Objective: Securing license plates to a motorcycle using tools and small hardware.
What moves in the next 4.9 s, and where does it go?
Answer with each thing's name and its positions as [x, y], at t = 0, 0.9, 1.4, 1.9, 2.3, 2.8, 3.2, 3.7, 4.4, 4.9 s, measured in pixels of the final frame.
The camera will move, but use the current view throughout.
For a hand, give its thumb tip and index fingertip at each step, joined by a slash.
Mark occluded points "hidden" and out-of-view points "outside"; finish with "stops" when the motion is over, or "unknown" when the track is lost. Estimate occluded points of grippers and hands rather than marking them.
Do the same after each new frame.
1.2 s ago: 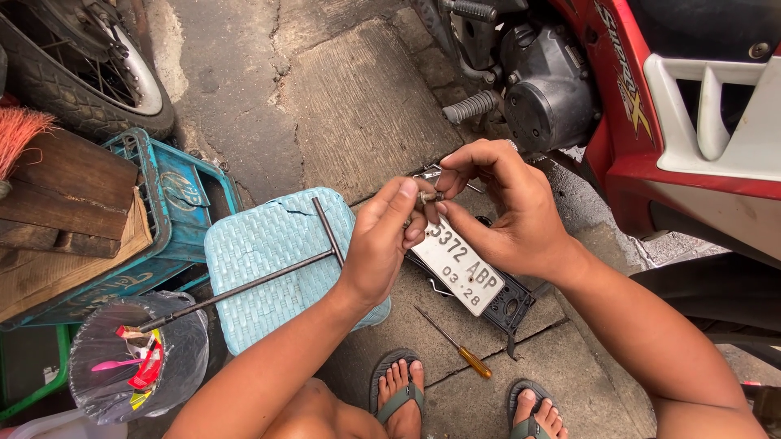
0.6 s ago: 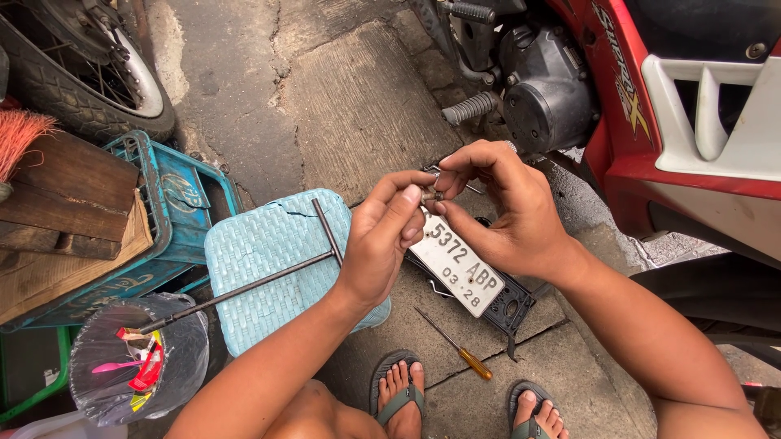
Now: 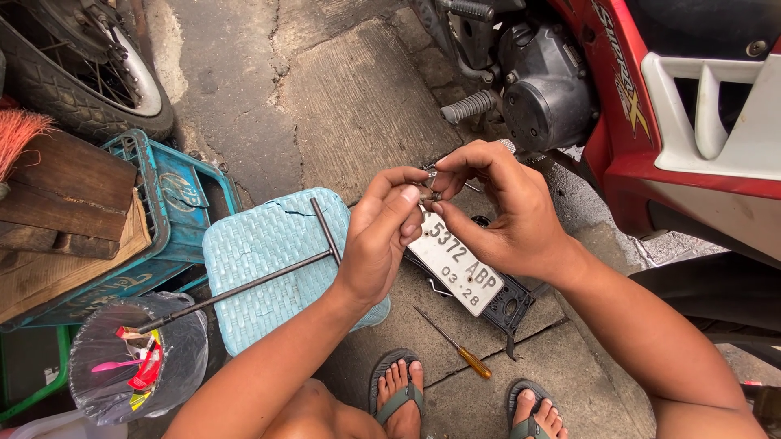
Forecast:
small metal bolt with washer: [430, 196] [424, 190] [421, 201] [420, 198] [448, 197] [655, 244] outside [676, 239] [469, 236] [472, 273]
small dark nuts and washers: hidden hidden hidden hidden hidden hidden hidden [570, 220] [446, 228] [449, 271]
left hand: [411, 191]/[423, 177] [417, 183]/[433, 194] [412, 184]/[417, 180] [414, 191]/[412, 191] [431, 188]/[433, 186] [617, 215]/[615, 217] outside [571, 204]/[599, 155] [431, 216]/[447, 218] [441, 268]/[447, 260]
right hand: [435, 201]/[443, 166] [469, 162]/[461, 146] [422, 213]/[420, 180] [422, 199]/[417, 187] [443, 202]/[448, 192] [649, 255]/[677, 232] outside [672, 252]/[703, 224] [475, 235]/[475, 232] [476, 276]/[477, 271]

